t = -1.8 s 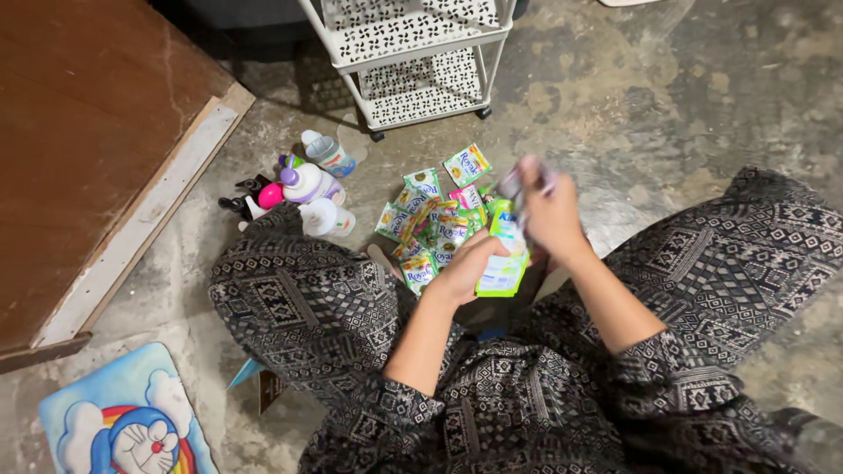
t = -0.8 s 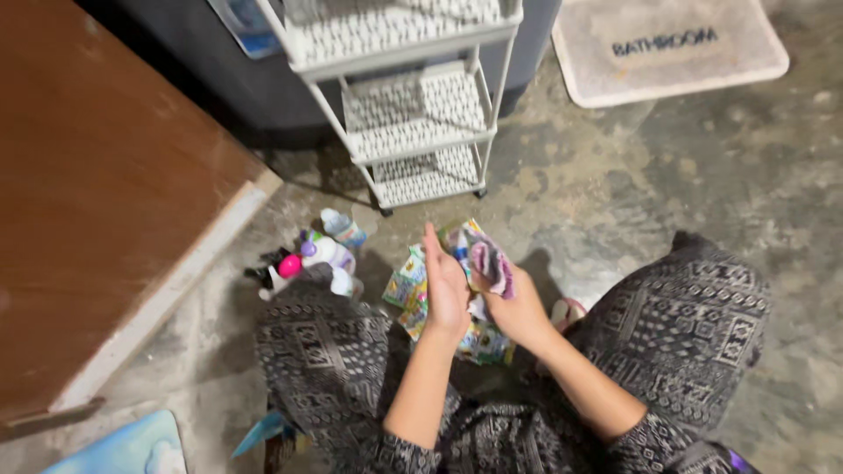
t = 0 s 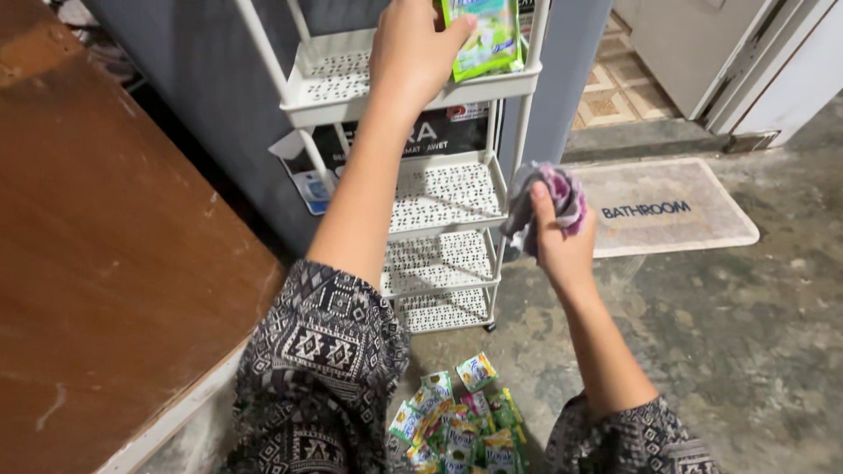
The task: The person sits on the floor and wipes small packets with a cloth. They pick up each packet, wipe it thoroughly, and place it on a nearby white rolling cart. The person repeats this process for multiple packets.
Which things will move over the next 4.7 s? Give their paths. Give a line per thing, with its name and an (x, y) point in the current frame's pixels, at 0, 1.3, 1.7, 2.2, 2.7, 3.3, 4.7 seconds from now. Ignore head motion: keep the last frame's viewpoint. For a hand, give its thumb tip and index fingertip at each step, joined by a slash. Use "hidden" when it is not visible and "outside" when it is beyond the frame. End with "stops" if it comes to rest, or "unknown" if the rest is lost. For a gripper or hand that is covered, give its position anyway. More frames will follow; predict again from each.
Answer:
grey and pink cloth: (545, 204) (522, 15) (545, 19) (533, 15) (543, 22) (534, 27) (564, 83)
green So Klin packet: (483, 34) (481, 33) (486, 34) (495, 42) (499, 43) (502, 41) (497, 65)
left hand: (470, 19)/(450, 9) (472, 63)/outside (488, 71)/(430, 5) (496, 72)/(480, 31) (493, 71)/(482, 24) (497, 72)/(491, 33) (476, 71)/(448, 52)
right hand: (541, 184)/(536, 189) (498, 45)/(513, 11) (515, 40)/(531, 15) (530, 33)/(532, 18) (536, 27)/(542, 28) (533, 39)/(552, 19) (557, 43)/(561, 49)

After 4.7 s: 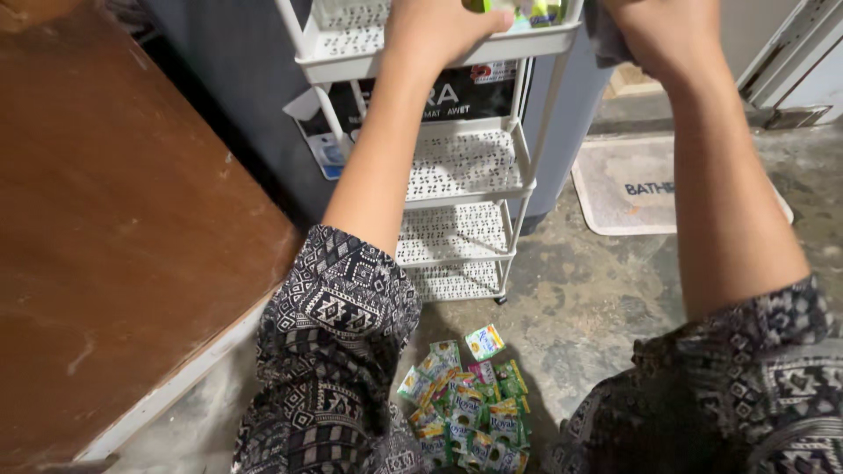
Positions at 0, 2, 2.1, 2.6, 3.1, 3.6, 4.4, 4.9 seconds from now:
grey and pink cloth: (606, 34) (532, 256) (546, 299) (503, 389) (509, 384) (505, 364) (471, 386) (545, 343)
green and white Royale sachet: hidden hidden hidden (466, 366) (474, 367) (479, 351) (477, 362) (476, 369)
left hand: (505, 20)/outside (545, 184)/(559, 133) (553, 309)/(572, 270) (482, 387)/(478, 389) (485, 392)/(478, 391) (462, 316)/(493, 318) (441, 341)/(486, 324) (430, 333)/(471, 316)
right hand: outside (529, 250)/(527, 242) (512, 286)/(505, 279) (498, 391)/(517, 369) (513, 386)/(523, 367) (498, 362)/(499, 357) (468, 401)/(469, 366) (556, 330)/(544, 338)

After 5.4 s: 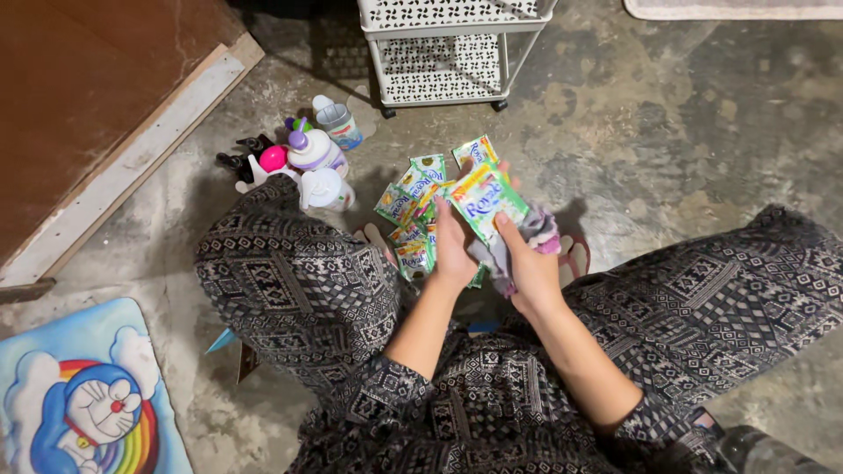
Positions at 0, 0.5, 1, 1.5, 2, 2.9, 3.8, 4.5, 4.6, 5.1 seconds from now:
grey and pink cloth: (524, 244) (544, 196) (468, 254) (559, 189) (465, 212) (448, 213) (529, 237) (448, 250) (461, 213) (472, 252)
green and white Royale sachet: (487, 201) (470, 198) (457, 202) (465, 194) hidden hidden (495, 202) (470, 190) (465, 191) (443, 198)
left hand: (439, 188)/(476, 153) (466, 192)/(460, 150) (415, 182)/(447, 150) (421, 163)/(463, 133) (434, 178)/(481, 154) (450, 186)/(481, 168) (487, 203)/(465, 164) (425, 171)/(466, 139) (416, 179)/(465, 152) (397, 187)/(441, 155)
right hand: (499, 220)/(497, 204) (522, 214)/(527, 198) (477, 268)/(470, 230) (537, 206)/(539, 187) (472, 238)/(468, 190) (456, 234)/(446, 188) (512, 217)/(506, 200) (462, 253)/(453, 210) (460, 230)/(459, 177) (465, 255)/(474, 212)

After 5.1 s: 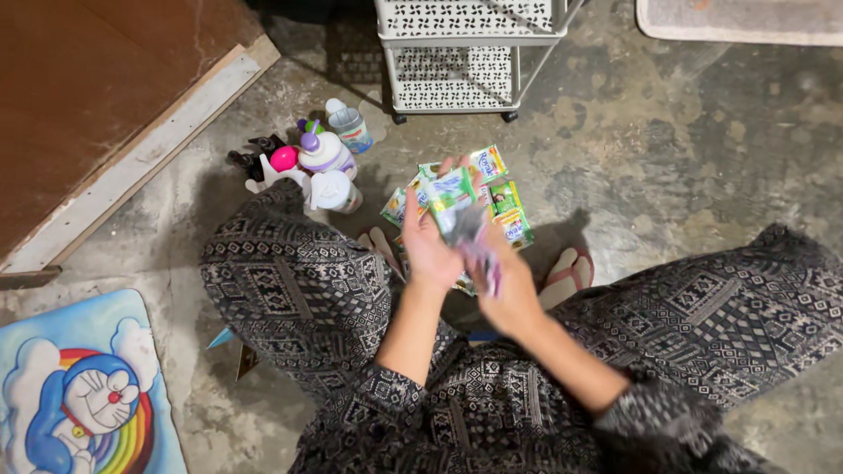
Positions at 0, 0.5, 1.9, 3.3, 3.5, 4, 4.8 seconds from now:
grey and pink cloth: (479, 253) (457, 247) (561, 169) outside outside outside outside
green and white Royale sachet: (452, 199) (485, 196) (498, 118) hidden hidden hidden outside
left hand: (407, 187)/(451, 157) (437, 186)/(476, 158) (502, 159)/(494, 126) unknown
right hand: (473, 255)/(483, 213) (471, 250)/(474, 197) (521, 144)/(529, 156) outside outside outside outside

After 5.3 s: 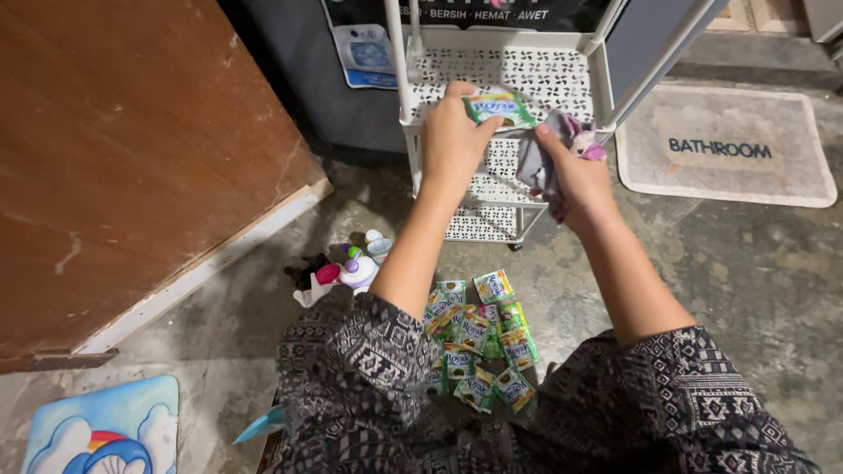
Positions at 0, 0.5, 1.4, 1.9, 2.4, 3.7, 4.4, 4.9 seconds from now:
grey and pink cloth: (558, 153) (542, 158) (523, 292) (532, 306) (542, 294) (615, 285) (494, 314) (574, 292)
green and white Royale sachet: (498, 109) (497, 64) stops
green and white Royale sachet: hidden hidden (487, 219) (472, 288) (502, 297) (504, 271) (502, 265) (496, 293)
left hand: (500, 119)/(476, 97) (528, 181)/(528, 190) (496, 232)/(514, 244) (440, 270)/(455, 278) (459, 274)/(476, 279) (476, 241)/(515, 225) (460, 249)/(512, 238) (482, 261)/(504, 252)
right hand: (543, 128)/(543, 128) (523, 154)/(523, 167) (513, 305)/(533, 292) (527, 305)/(541, 298) (522, 297)/(527, 296) (612, 281)/(595, 261) (482, 327)/(479, 287) (610, 286)/(580, 272)

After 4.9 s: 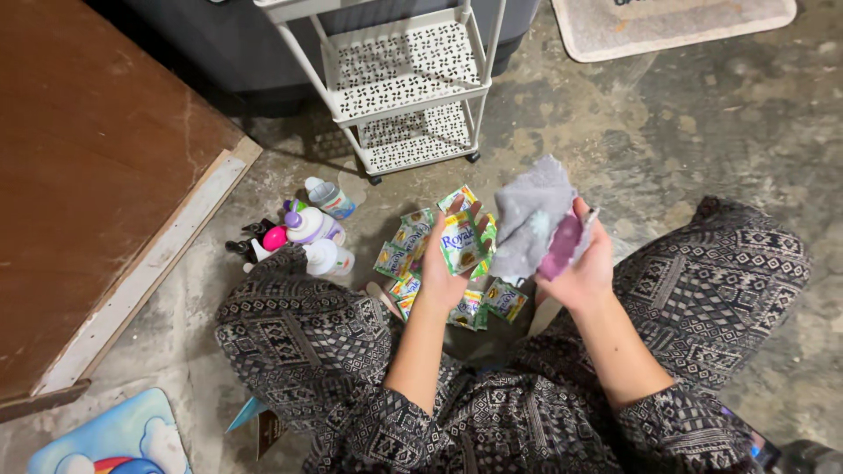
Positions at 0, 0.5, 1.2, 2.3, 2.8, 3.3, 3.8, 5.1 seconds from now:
grey and pink cloth: (543, 221) (533, 218) (529, 230) (500, 245) (577, 179) (444, 267) (470, 258) (515, 245)
green and white Royale sachet: (464, 242) (485, 242) (481, 245) (449, 232) (475, 256) hidden hidden (483, 250)
left hand: (439, 213)/(462, 196) (521, 251)/(508, 231) (506, 232)/(499, 223) (476, 229)/(475, 202) (476, 231)/(486, 211) (423, 221)/(480, 201) (424, 225)/(479, 203) (462, 217)/(473, 187)
right hand: (579, 204)/(544, 197) (570, 209)/(531, 206) (536, 230)/(532, 186) (509, 236)/(500, 225) (579, 173)/(585, 171) (442, 285)/(443, 230) (472, 261)/(474, 215) (499, 240)/(498, 229)

